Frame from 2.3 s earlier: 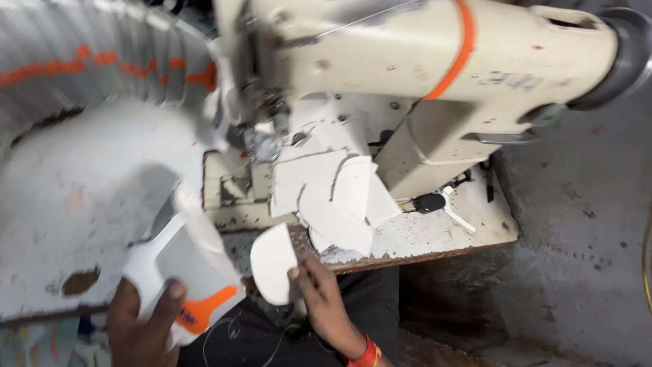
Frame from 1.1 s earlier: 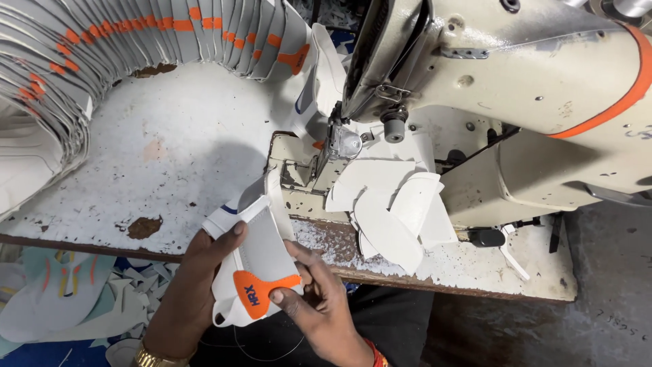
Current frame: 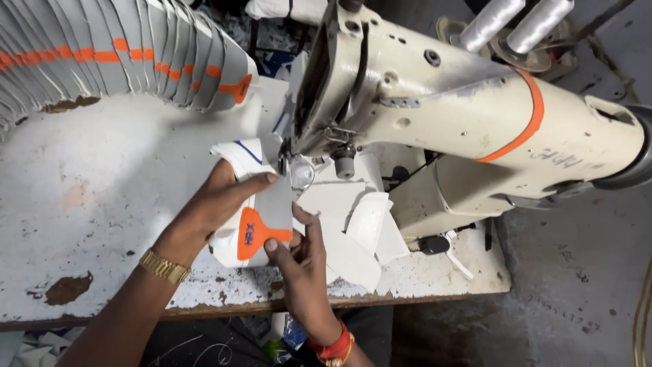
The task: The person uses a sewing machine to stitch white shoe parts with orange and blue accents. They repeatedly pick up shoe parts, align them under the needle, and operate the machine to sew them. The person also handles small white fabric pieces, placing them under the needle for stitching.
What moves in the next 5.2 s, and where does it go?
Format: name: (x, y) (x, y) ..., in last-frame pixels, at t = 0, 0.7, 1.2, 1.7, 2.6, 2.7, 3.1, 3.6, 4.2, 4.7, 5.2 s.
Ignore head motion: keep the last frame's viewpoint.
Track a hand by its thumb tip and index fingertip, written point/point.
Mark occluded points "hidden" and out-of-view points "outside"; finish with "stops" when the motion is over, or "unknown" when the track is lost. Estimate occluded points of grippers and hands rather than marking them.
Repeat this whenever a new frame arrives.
white and grey shoe upper with orange heel tab: (253, 209) (249, 195) (246, 195) (246, 194) (236, 175) (236, 168) (243, 151) (253, 151) (239, 156) (197, 150) (217, 171)
white and grey shoe upper with orange heel tab: (280, 107) (280, 107) (293, 75) hidden hidden hidden hidden hidden hidden hidden hidden
sewing machine handwheel: (634, 148) (634, 148) (634, 148) (634, 148) (634, 148) (634, 148) (634, 148) (634, 148) (636, 162) (635, 146) (634, 163)
left hand: (272, 173)/(274, 154) (268, 162)/(274, 145) (264, 166)/(273, 145) (245, 204)/(229, 172) (252, 184)/(243, 140) (252, 167)/(242, 128) (259, 138)/(249, 106) (271, 127)/(247, 87) (263, 125)/(234, 73) (225, 195)/(216, 121) (281, 155)/(289, 138)
right hand: (268, 238)/(287, 202) (309, 178)/(315, 160) (313, 156)/(316, 149) (265, 253)/(273, 237) (259, 229)/(269, 208) (261, 214)/(271, 193) (267, 195)/(279, 182) (510, 212)/(512, 192) (633, 106)/(632, 125) (632, 90)/(636, 100) (635, 104)/(646, 108)

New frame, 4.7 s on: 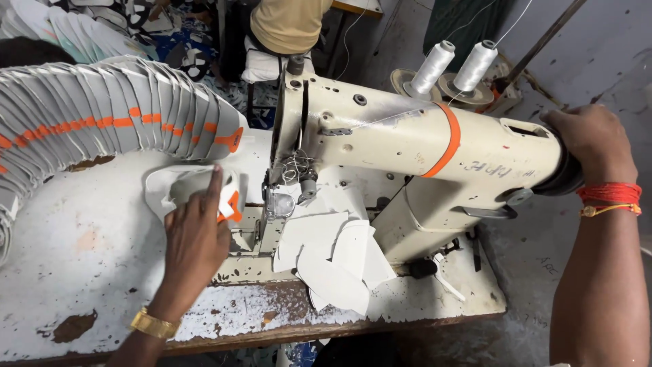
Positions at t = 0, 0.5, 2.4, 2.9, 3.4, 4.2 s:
white and grey shoe upper with orange heel tab: (194, 194) (208, 206) stops
sewing machine handwheel: (565, 158) (569, 173) (577, 154) stops
left hand: (219, 231)/(209, 171) (263, 193)/(269, 178) unknown
right hand: (548, 114)/(558, 121) (554, 125)/(567, 126) (509, 207)/(517, 203) unknown

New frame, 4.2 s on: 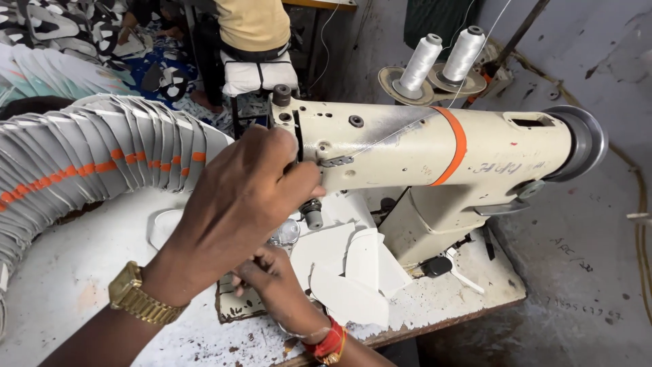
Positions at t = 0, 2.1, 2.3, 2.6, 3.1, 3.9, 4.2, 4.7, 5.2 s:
white sewing thread: hidden hidden hidden hidden hidden (258, 221) (263, 225) (273, 224) (281, 206)

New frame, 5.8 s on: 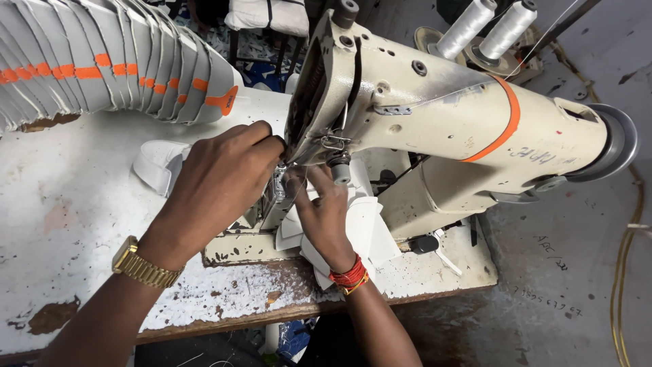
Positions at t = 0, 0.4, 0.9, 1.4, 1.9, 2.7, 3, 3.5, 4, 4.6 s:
white sewing thread: (286, 178) (285, 184) (322, 294) (296, 301) (272, 208) (260, 166) (248, 169) (239, 172) (236, 173) (224, 173)
left hand: (269, 159)/(269, 157) (268, 164)/(267, 162) (312, 310)/(327, 280) (294, 309)/(291, 302) (269, 217)/(270, 209) (274, 185)/(272, 179) (272, 186)/(269, 182) (271, 195)/(268, 182) (270, 194)/(265, 183) (264, 195)/(261, 185)
right hand: (294, 178)/(293, 171) (291, 195)/(290, 186) (303, 321)/(313, 309) (310, 319)/(309, 301) (292, 287)/(301, 259) (295, 281)/(305, 258) (297, 280)/(306, 260) (298, 281)/(301, 262) (298, 281)/(301, 266) (294, 280)/(299, 262)

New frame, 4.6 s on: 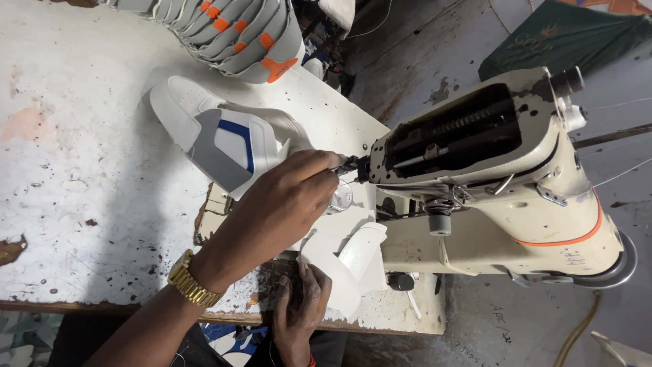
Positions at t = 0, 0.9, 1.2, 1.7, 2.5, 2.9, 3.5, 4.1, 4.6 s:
white and grey shoe upper with orange heel tab: (226, 138) (226, 138) (226, 138) (226, 138) (227, 201) (215, 229) (229, 232) (297, 220) (295, 214)
white sewing thread: (344, 179) (352, 188) (341, 256) (278, 296) (176, 360) stops
left hand: (326, 198)/(328, 187) (326, 195)/(337, 180) (332, 189)/(344, 173) (339, 158)/(340, 133) (266, 255)/(243, 195) (201, 262)/(203, 218) (230, 270)/(202, 216) (327, 195)/(332, 153) (330, 194)/(343, 147)
right hand: (290, 282)/(305, 266) (362, 210)/(363, 206) (357, 325)/(345, 325) (265, 348)/(269, 335) (299, 319)/(313, 272) (266, 307)/(261, 273) (265, 290)/(251, 268) (329, 254)/(361, 201) (322, 252)/(351, 198)

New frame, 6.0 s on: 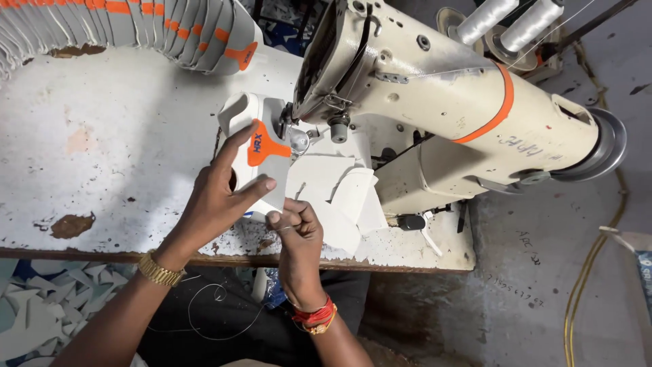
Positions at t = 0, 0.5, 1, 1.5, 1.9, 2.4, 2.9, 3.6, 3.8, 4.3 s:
white and grey shoe upper with orange heel tab: (257, 155) (254, 139) (261, 111) (276, 114) (252, 118) stops
white half-round fabric piece: (336, 224) (336, 224) (336, 224) (336, 224) (318, 205) (320, 208) (370, 209) hidden hidden hidden
white curved fabric piece: hidden hidden hidden hidden hidden (352, 179) (352, 179) (354, 179) (355, 175) (356, 158)
left hand: (272, 183)/(251, 124) (261, 157)/(249, 106) (271, 110)/(247, 57) (303, 97)/(294, 41) (178, 165)/(158, 146) (316, 271)/(300, 217) (186, 224)/(208, 227) (259, 251)/(261, 221) (275, 262)/(278, 239) (307, 267)/(312, 243)
right hand: (275, 215)/(277, 205) (270, 194)/(273, 182) (284, 164)/(286, 159) (321, 247)/(329, 240) (322, 229)/(332, 206) (329, 224)/(338, 217) (367, 251)/(367, 215) (331, 201)/(347, 188) (316, 216)/(343, 193) (344, 189)/(355, 167)

